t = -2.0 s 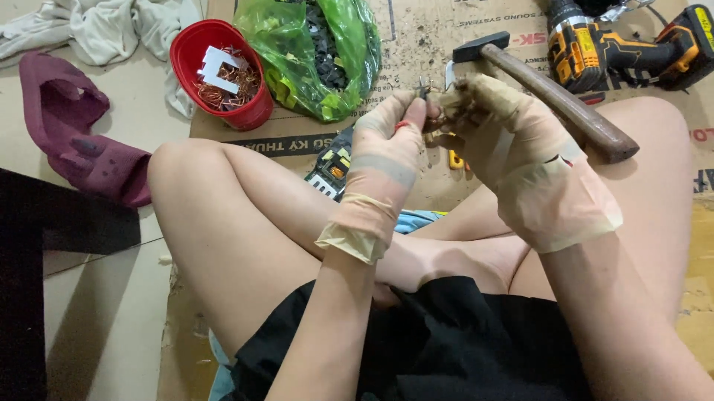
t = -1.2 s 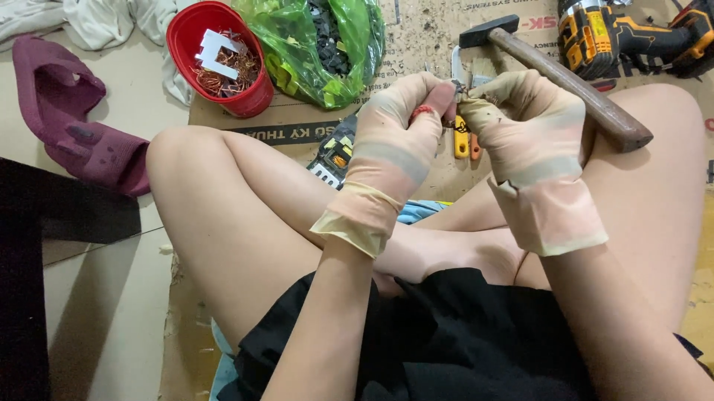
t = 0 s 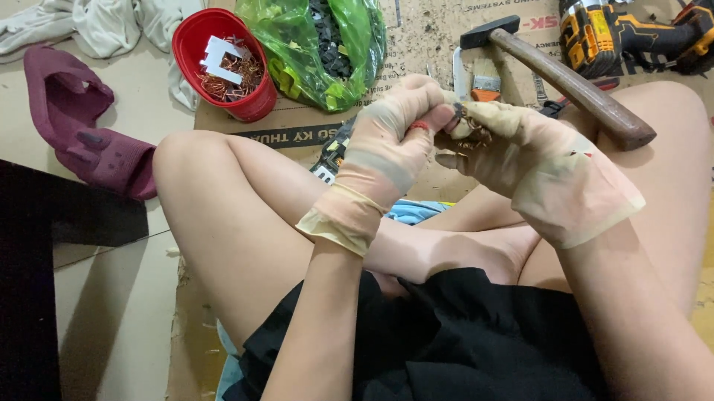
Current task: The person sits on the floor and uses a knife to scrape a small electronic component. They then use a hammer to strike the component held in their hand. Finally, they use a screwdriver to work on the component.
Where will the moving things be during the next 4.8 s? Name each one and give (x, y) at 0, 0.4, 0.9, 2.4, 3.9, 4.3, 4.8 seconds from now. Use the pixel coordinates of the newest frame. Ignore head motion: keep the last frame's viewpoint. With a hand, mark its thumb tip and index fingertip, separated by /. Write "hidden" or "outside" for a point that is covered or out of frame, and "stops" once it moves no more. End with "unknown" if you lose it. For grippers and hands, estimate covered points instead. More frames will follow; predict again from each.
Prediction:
small electronic component with copper coil: (462, 125) (457, 141) (443, 124) (464, 126) (446, 118) (445, 135) (440, 153)
left hand: (441, 118)/(450, 115) (431, 139)/(442, 150) (425, 107)/(424, 117) (456, 121)/(459, 130) (433, 92)/(444, 115) (426, 115)/(441, 119) (429, 125)/(433, 149)
right hand: (483, 112)/(463, 107) (473, 116)/(468, 111) (467, 107)/(481, 103) (480, 117)/(484, 128) (460, 117)/(467, 61) (502, 96)/(483, 97) (432, 159)/(453, 158)

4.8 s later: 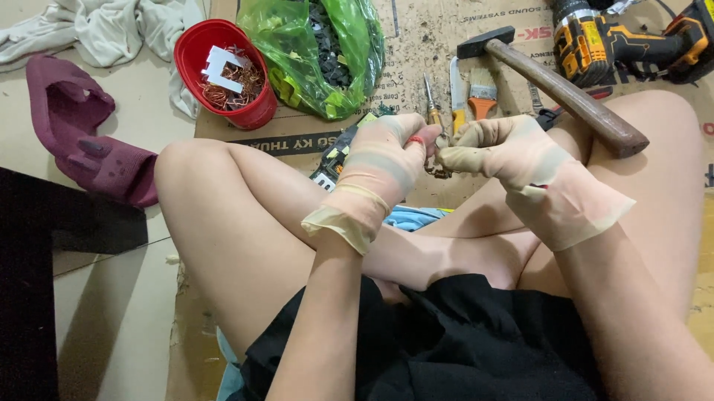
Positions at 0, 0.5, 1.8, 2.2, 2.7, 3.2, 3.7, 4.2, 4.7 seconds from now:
small electronic component with copper coil: (438, 156) (448, 155) (443, 151) (440, 152) (436, 147) (404, 134) (403, 135) (407, 133) (409, 135)
left hand: (427, 128)/(431, 152) (443, 130)/(433, 149) (440, 139)/(435, 143) (438, 136)/(437, 150) (424, 126)/(429, 143) (384, 117)/(390, 134) (381, 117)/(392, 140) (385, 118)/(397, 143) (393, 115)/(403, 134)
right hand: (430, 161)/(451, 161) (453, 163)/(459, 155) (441, 139)/(439, 122) (441, 137)/(438, 118) (444, 139)/(443, 127) (543, 81)/(488, 84) (622, 80)/(484, 68) (543, 87)/(471, 86) (518, 102)/(532, 65)

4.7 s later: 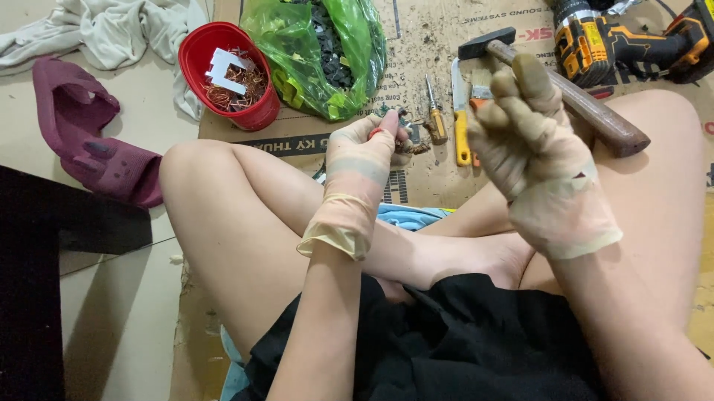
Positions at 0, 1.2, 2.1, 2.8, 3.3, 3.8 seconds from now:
small electronic component with copper coil: (409, 136) (420, 150) (414, 145) (412, 135) (452, 149) (405, 136)
left hand: (393, 116)/(403, 135) (413, 137)/(415, 162) (392, 133)/(403, 148) (398, 137)/(397, 121) (447, 143)/(444, 127) (390, 127)/(377, 91)
right hand: (516, 102)/(529, 65) (459, 136)/(462, 141) (431, 140)/(432, 137) (444, 142)/(453, 136) (442, 150)/(454, 150) (436, 147)/(454, 107)

